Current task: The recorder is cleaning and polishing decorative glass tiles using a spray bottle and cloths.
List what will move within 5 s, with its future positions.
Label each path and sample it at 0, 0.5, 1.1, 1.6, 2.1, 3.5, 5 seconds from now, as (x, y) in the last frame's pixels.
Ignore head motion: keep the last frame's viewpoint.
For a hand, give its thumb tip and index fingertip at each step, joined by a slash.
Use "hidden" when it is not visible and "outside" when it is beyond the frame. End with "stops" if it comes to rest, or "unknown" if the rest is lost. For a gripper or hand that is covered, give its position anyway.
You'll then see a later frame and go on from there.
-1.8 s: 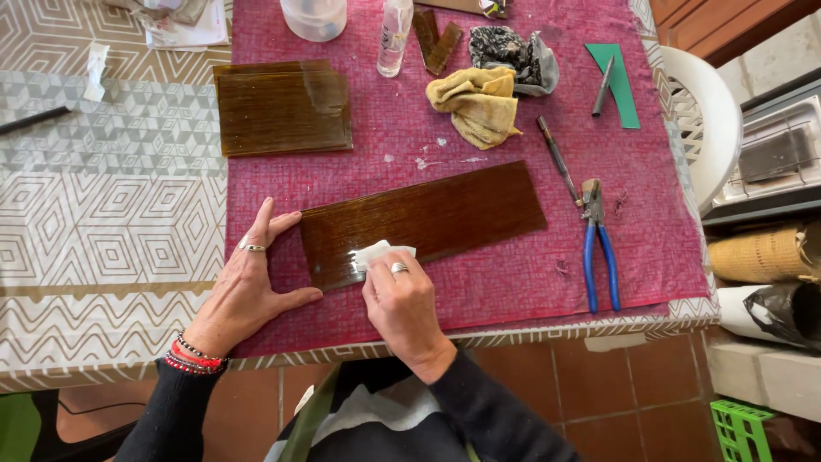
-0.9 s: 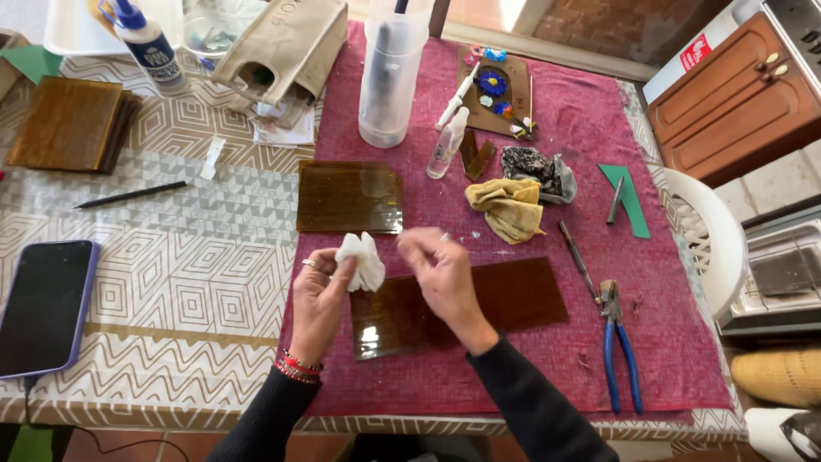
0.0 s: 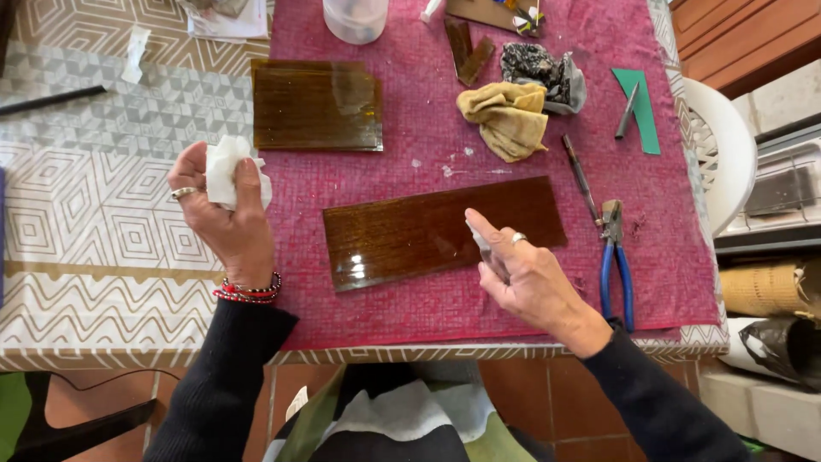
crumpled white paper tissue: (232, 172) (227, 170) (225, 170) (226, 167) (226, 153) (346, 270) (339, 275)
small clear spray bottle: (488, 250) (483, 262) (441, 275) (451, 233) (422, 87) stops
left hand: (247, 160)/(205, 147) (243, 158)/(209, 150) (238, 160)/(201, 147) (250, 159)/(211, 158) (241, 167)/(221, 137) (339, 314)/(334, 208) (336, 317)/(290, 181)
right hand: (483, 265)/(473, 205) (482, 288)/(471, 237) (443, 296)/(425, 243) (448, 260)/(453, 187) (405, 87)/(428, 56) (369, 286)/(361, 268) (351, 285)/(338, 274)

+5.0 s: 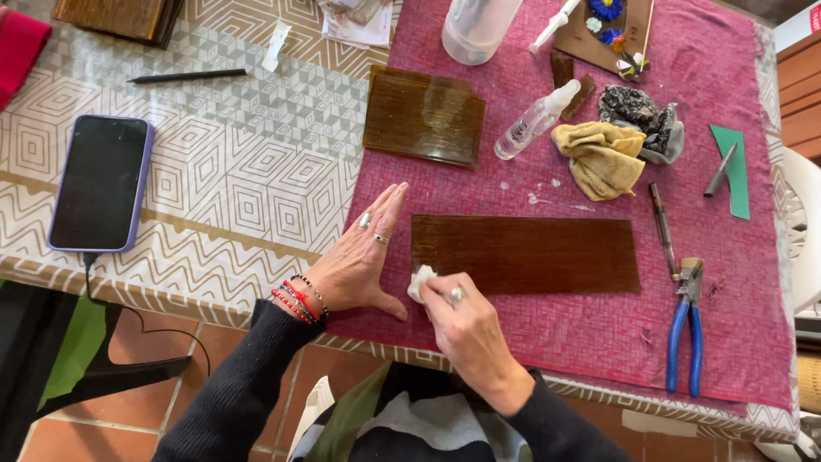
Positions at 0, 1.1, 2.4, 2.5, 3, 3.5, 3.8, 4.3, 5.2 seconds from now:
crumpled white paper tissue: (421, 282) (471, 284) (433, 240) (515, 224) (409, 244) (504, 243) (536, 266) (450, 290) (575, 297)
left hand: (406, 322)/(399, 187) (410, 302)/(412, 200) (414, 300)/(419, 196) (415, 300)/(417, 196) (406, 305)/(411, 201) stops
right hand: (429, 294)/(421, 281) (481, 297)/(482, 292) (443, 256)/(447, 242) (521, 239)/(523, 233) (422, 264)/(423, 248) (503, 259)/(505, 252) (537, 286)/(537, 274) (452, 303)/(454, 294) (571, 305)/(568, 298)

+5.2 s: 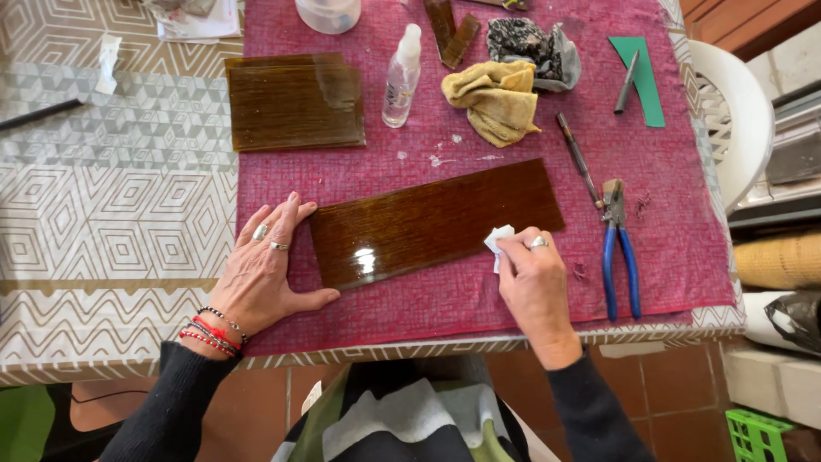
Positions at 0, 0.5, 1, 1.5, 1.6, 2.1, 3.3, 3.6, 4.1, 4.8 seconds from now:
crumpled white paper tissue: (499, 243) (417, 260) (339, 275) (462, 246) (429, 253) (393, 266) (479, 244) (518, 234) (564, 175) (586, 186)
small clear spray bottle: (402, 78) (402, 78) (402, 78) (402, 78) (402, 78) (402, 78) (402, 78) (402, 78) (402, 78) (491, 171)
right hand: (497, 252)/(493, 246) (429, 279)/(415, 268) (355, 297)/(346, 278) (469, 260)/(454, 250) (436, 265)/(425, 256) (408, 277)/(388, 267) (498, 259)/(477, 249) (540, 245)/(526, 234) (559, 158)/(566, 133) (474, 183)/(490, 111)

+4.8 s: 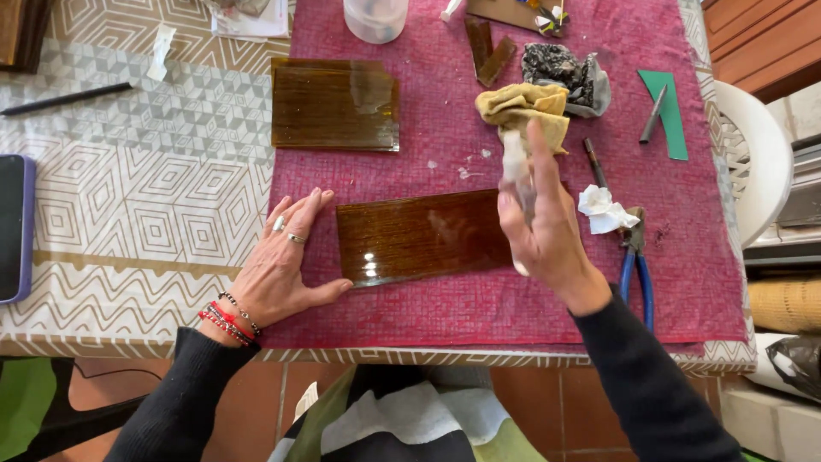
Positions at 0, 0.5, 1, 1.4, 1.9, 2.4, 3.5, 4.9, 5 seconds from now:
small clear spray bottle: (518, 186) (506, 304) (507, 293) (553, 296) (556, 289) (601, 290) (492, 92) stops
yellow cloth: (526, 113) (526, 113) (526, 113) (526, 113) (526, 113) (526, 113) (526, 113) (758, 299) (653, 302)
left hand: (349, 285)/(319, 188) (342, 268)/(319, 190) (336, 259)/(315, 186) (336, 260)/(315, 185) (334, 259)/(315, 184) (334, 260)/(317, 185) (320, 262)/(302, 189) (323, 258)/(313, 189) (326, 258)/(315, 189)
right hand: (505, 196)/(530, 129) (487, 300)/(496, 254) (489, 289)/(499, 244) (533, 287)/(543, 247) (538, 281)/(551, 242) (583, 278)/(602, 243) (506, 88)/(545, 33) (796, 250)/(795, 239) (663, 264)/(677, 259)

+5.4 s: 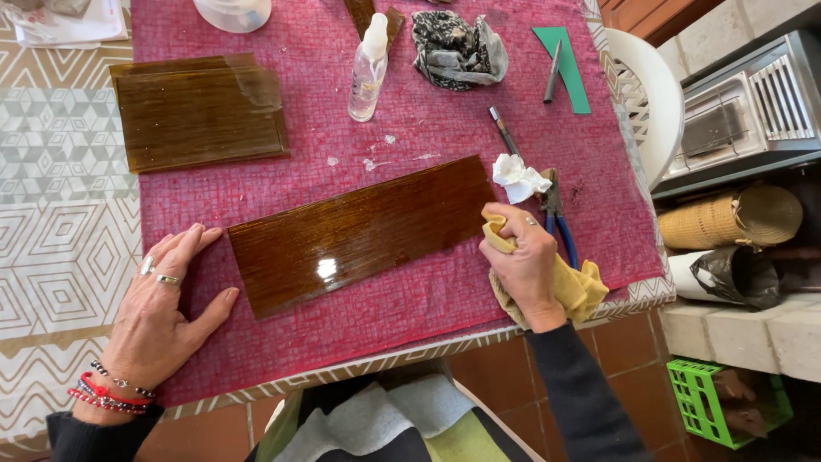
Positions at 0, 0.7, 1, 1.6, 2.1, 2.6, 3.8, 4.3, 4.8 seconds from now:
yellow cloth: (558, 280) (558, 278) (561, 280) (497, 286) (499, 282) (492, 229) (419, 305) (390, 273) (395, 258)
left hand: (231, 295)/(195, 221) (237, 296)/(215, 229) (237, 296)/(214, 229) (238, 297)/(214, 230) (239, 295)/(214, 228) (233, 300)/(210, 231) (199, 291)/(205, 236) (193, 290)/(206, 233) (191, 294)/(204, 235)
right hand: (487, 232)/(500, 234) (482, 251)/(471, 235) (480, 244)/(472, 231) (413, 276)/(408, 257) (424, 269)/(419, 247) (481, 248)/(476, 226) (340, 309)/(335, 288) (366, 306)/(351, 285) (379, 290)/(376, 280)

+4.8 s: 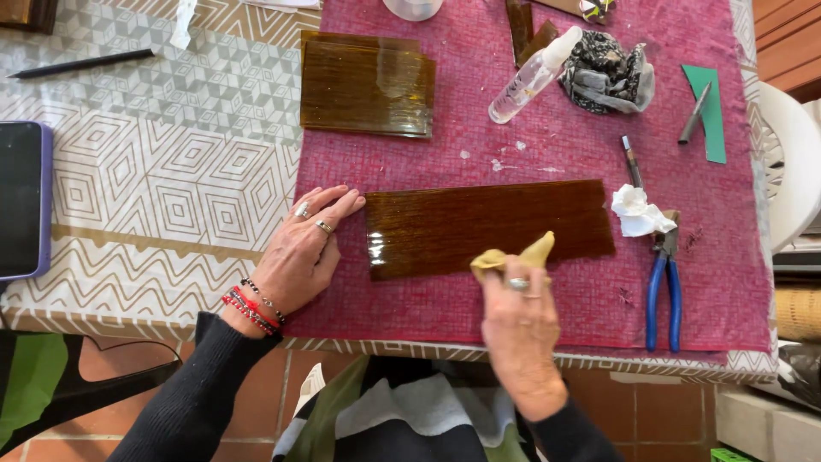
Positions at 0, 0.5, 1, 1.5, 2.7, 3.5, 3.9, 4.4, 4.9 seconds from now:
yellow cloth: (523, 258) (485, 300) (532, 299) (572, 308) (529, 271) (492, 253) (480, 255) (585, 275) (716, 195)
left hand: (330, 240)/(357, 194) (327, 239)/(354, 192) (329, 241)/(356, 195) (328, 239)/(355, 192) (327, 240)/(355, 194) (311, 244)/(296, 164) (306, 243)/(302, 164) (303, 240)/(306, 166) (297, 244)/(297, 171)
right hand: (480, 284)/(479, 274) (405, 296)/(399, 282) (462, 284)/(463, 273) (591, 268)/(593, 245) (455, 230)/(454, 220) (416, 221)/(411, 203) (381, 233)/(372, 216) (532, 270)/(530, 249) (809, 122)/(818, 92)

